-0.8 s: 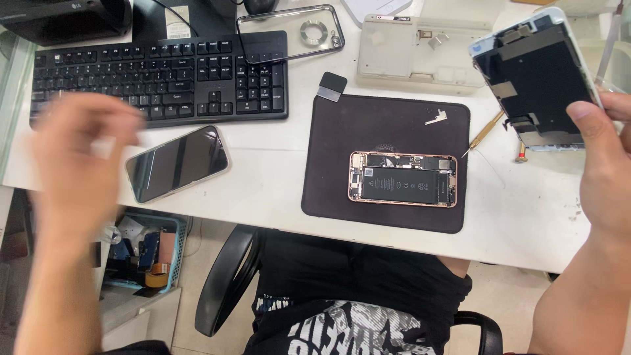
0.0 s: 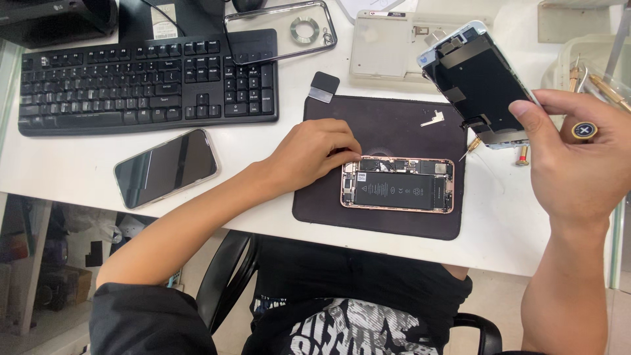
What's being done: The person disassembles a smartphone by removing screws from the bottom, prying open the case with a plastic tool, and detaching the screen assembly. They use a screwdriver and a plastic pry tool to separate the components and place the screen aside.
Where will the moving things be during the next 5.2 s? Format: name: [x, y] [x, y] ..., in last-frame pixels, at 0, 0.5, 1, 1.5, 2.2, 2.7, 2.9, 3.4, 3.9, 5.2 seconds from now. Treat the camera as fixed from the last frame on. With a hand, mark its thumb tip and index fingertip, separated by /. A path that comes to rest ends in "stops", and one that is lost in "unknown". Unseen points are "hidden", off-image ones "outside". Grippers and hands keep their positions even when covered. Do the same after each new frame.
white phone screen assembly: [480, 86] [484, 87] [481, 87] [476, 83] [330, 112] [266, 113] [192, 90] [291, 210] [315, 232] [395, 210]
opened rose-gold phone body: [397, 184] [397, 184] [397, 184] [397, 184] [397, 184] [397, 184] [397, 184] [388, 185] [245, 98] [243, 96]
brass screwdriver with dark cap: [584, 131] [586, 132] [581, 132] [582, 132] [404, 111] [404, 147] [473, 131] hidden hidden [532, 177]
thin adhesive strip: hidden hidden [272, 125] [133, 140] hidden hidden hidden hidden hidden hidden
left hand: [357, 158]/[356, 154] [344, 129]/[342, 137] [228, 100]/[233, 103] [121, 124]/[109, 122] [294, 141]/[287, 108] [250, 103]/[260, 106] [176, 79]/[188, 78] [283, 204]/[291, 184] [309, 232]/[312, 204] [360, 233]/[392, 159]
right hand: [521, 110]/[537, 100] [525, 110]/[535, 100] [521, 109]/[531, 101] [520, 110]/[534, 101] [360, 116]/[365, 116] [371, 154]/[366, 145] [449, 138]/[437, 126] [387, 219]/[396, 151] [246, 127]/[264, 82] [554, 175]/[518, 151]

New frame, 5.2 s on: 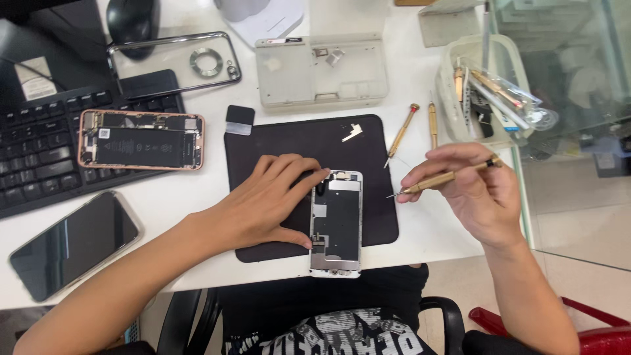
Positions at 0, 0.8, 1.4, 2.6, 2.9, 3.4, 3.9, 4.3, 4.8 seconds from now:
brass screwdriver with dark cap: [446, 177] [361, 161] [344, 170] [336, 173] [358, 169] [331, 151] [334, 143] [390, 157] [373, 160]
left hand: [308, 254]/[325, 174] [323, 256]/[328, 194] [322, 258]/[326, 194] [318, 259]/[326, 196] [318, 260]/[335, 200] [317, 258]/[333, 199] [317, 258]/[332, 199] [315, 260]/[331, 196] [317, 261]/[329, 191]
right hand: [462, 175]/[431, 153] [348, 167]/[363, 124] [332, 181]/[339, 151] [334, 183]/[314, 146] [348, 183]/[331, 148] [333, 167]/[302, 147] [343, 160]/[310, 137] [376, 162]/[382, 124] [362, 168]/[366, 126]

